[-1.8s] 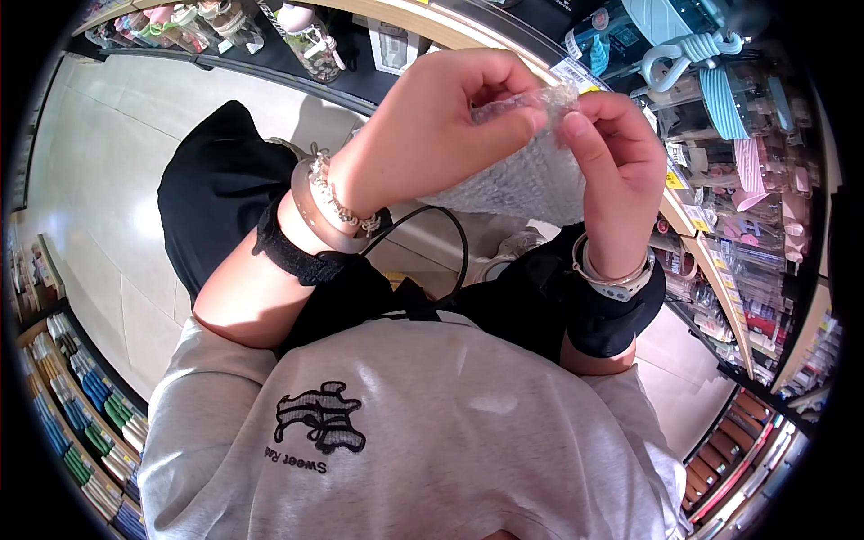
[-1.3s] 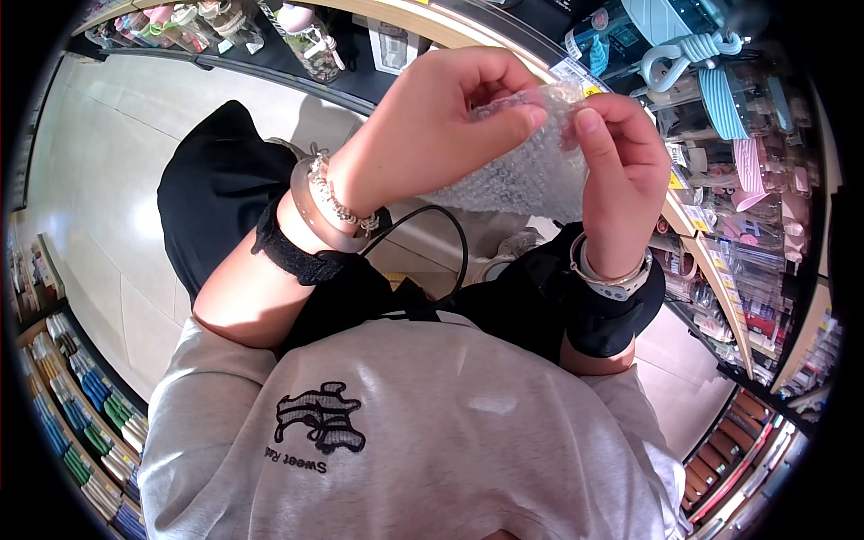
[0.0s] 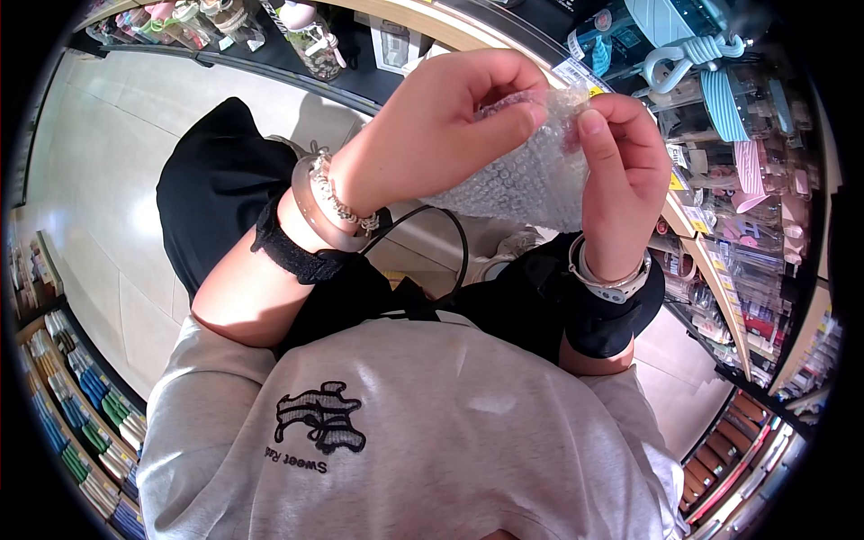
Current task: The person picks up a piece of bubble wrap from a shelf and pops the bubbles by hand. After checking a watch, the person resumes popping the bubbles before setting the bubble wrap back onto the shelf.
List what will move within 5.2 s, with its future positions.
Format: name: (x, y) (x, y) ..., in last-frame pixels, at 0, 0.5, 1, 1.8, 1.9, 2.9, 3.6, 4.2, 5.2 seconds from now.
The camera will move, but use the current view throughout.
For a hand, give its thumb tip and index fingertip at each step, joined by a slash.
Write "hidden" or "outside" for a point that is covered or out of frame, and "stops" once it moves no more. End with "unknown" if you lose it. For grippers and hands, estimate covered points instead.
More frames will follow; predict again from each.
left hand: (536, 119)/(531, 114) (539, 111)/(532, 102) (539, 112)/(537, 103) (539, 111)/(536, 100) (539, 111)/(535, 100) (531, 116)/(523, 105) (537, 114)/(528, 97) (542, 112)/(534, 103) (533, 130)/(526, 111)
right hand: (583, 116)/(581, 109) (598, 108)/(596, 105) (597, 109)/(596, 107) (610, 104)/(606, 102) (610, 105)/(606, 104) (602, 108)/(600, 101) (569, 122)/(569, 113) (566, 119)/(568, 108) (550, 128)/(554, 127)

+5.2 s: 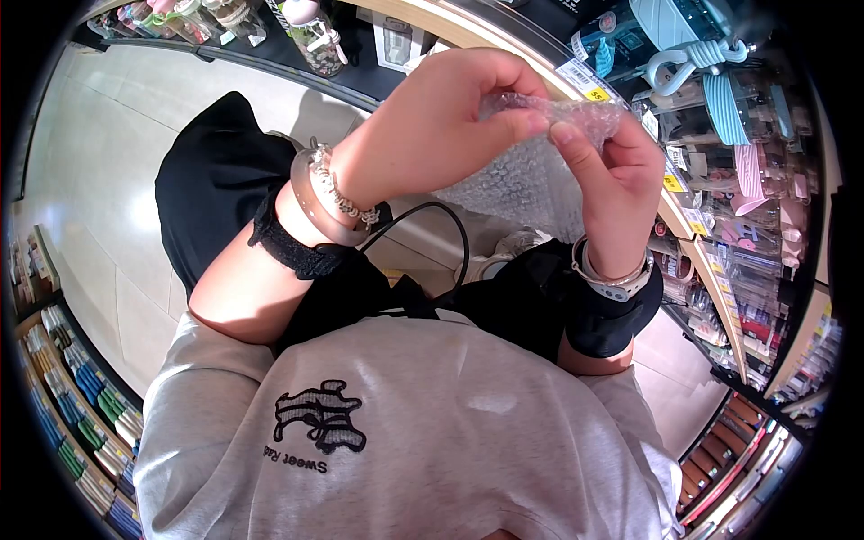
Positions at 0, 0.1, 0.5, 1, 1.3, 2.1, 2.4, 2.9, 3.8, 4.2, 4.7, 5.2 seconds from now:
clear bubble wrap: (527, 167) (526, 167) (528, 168) (523, 160) (520, 159) (526, 153) (526, 154) (520, 160) (521, 142) (521, 145) (522, 153) (520, 153)
left hand: (539, 128)/(532, 110) (536, 129)/(528, 113) (527, 119)/(526, 115) (527, 111)/(528, 106) (532, 123)/(534, 102) (529, 117)/(520, 103) (531, 118)/(521, 104) (528, 118)/(519, 108) (519, 93)/(514, 70) (520, 100)/(514, 80) (521, 138)/(518, 118) (522, 134)/(517, 120)
right hand: (556, 127)/(559, 127) (554, 129)/(558, 128) (546, 126)/(549, 115) (554, 118)/(555, 112) (552, 120)/(552, 116) (548, 121)/(548, 117) (548, 121)/(545, 113) (547, 124)/(550, 116) (554, 124)/(554, 123) (556, 124)/(558, 123) (549, 136)/(544, 135) (547, 138)/(545, 136)

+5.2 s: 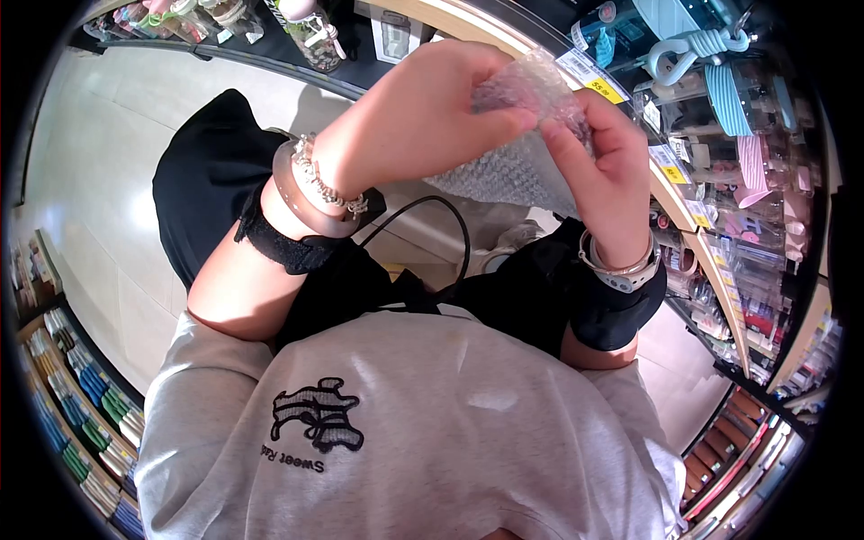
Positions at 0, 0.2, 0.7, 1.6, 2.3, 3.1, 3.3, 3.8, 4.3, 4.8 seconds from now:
clear bubble wrap: (520, 143) (514, 145) (529, 140) (541, 141) (538, 142) (536, 136) (529, 133) stops
left hand: (522, 123)/(517, 110) (521, 126)/(512, 108) (528, 123)/(518, 108) (539, 137)/(539, 127) (534, 135)/(539, 125) (541, 116)/(542, 106) (534, 100)/(531, 100) (538, 104)/(530, 104) (534, 91)/(526, 96) (539, 81)/(523, 88)
right hand: (547, 127)/(546, 125) (547, 131)/(546, 129) (555, 133)/(559, 123) (567, 123)/(563, 120) (563, 123)/(560, 115) (555, 127)/(551, 124) (548, 128)/(547, 127) (549, 130)/(546, 127) (546, 123)/(544, 117) (559, 111)/(556, 105)

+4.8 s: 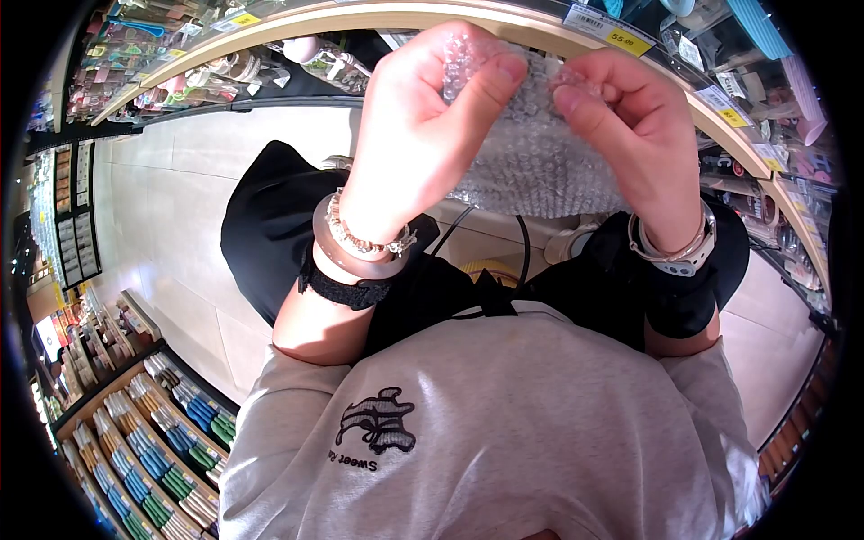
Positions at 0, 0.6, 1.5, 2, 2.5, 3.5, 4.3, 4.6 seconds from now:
left hand: (518, 70)/(509, 81) (519, 67)/(514, 80) (526, 69)/(517, 77) (498, 60)/(495, 73) (509, 63)/(503, 71) (507, 65)/(501, 63) stops
right hand: (559, 95)/(557, 85) (561, 89)/(563, 81) (568, 89)/(570, 82) (572, 85)/(570, 84) (573, 83)/(573, 88) (564, 92)/(565, 86) (561, 98)/(563, 89) (564, 90)/(565, 85)

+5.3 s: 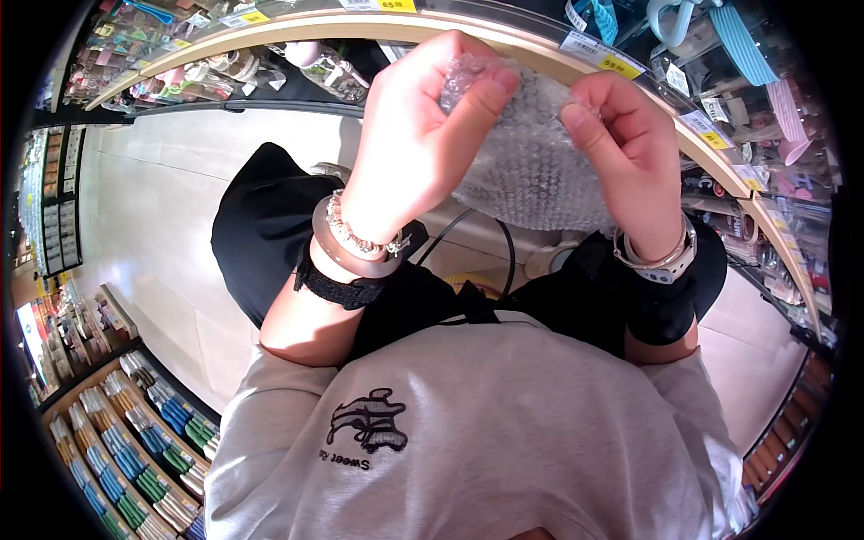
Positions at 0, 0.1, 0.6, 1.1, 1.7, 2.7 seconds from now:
clear bubble wrap: (527, 148) (527, 148) (527, 149) (525, 149) (527, 150) (542, 165)
left hand: (507, 84)/(498, 79) (509, 85)/(497, 78) (511, 82)/(500, 81) (506, 81)/(495, 89) (512, 92)/(498, 80) (501, 111)/(503, 84)

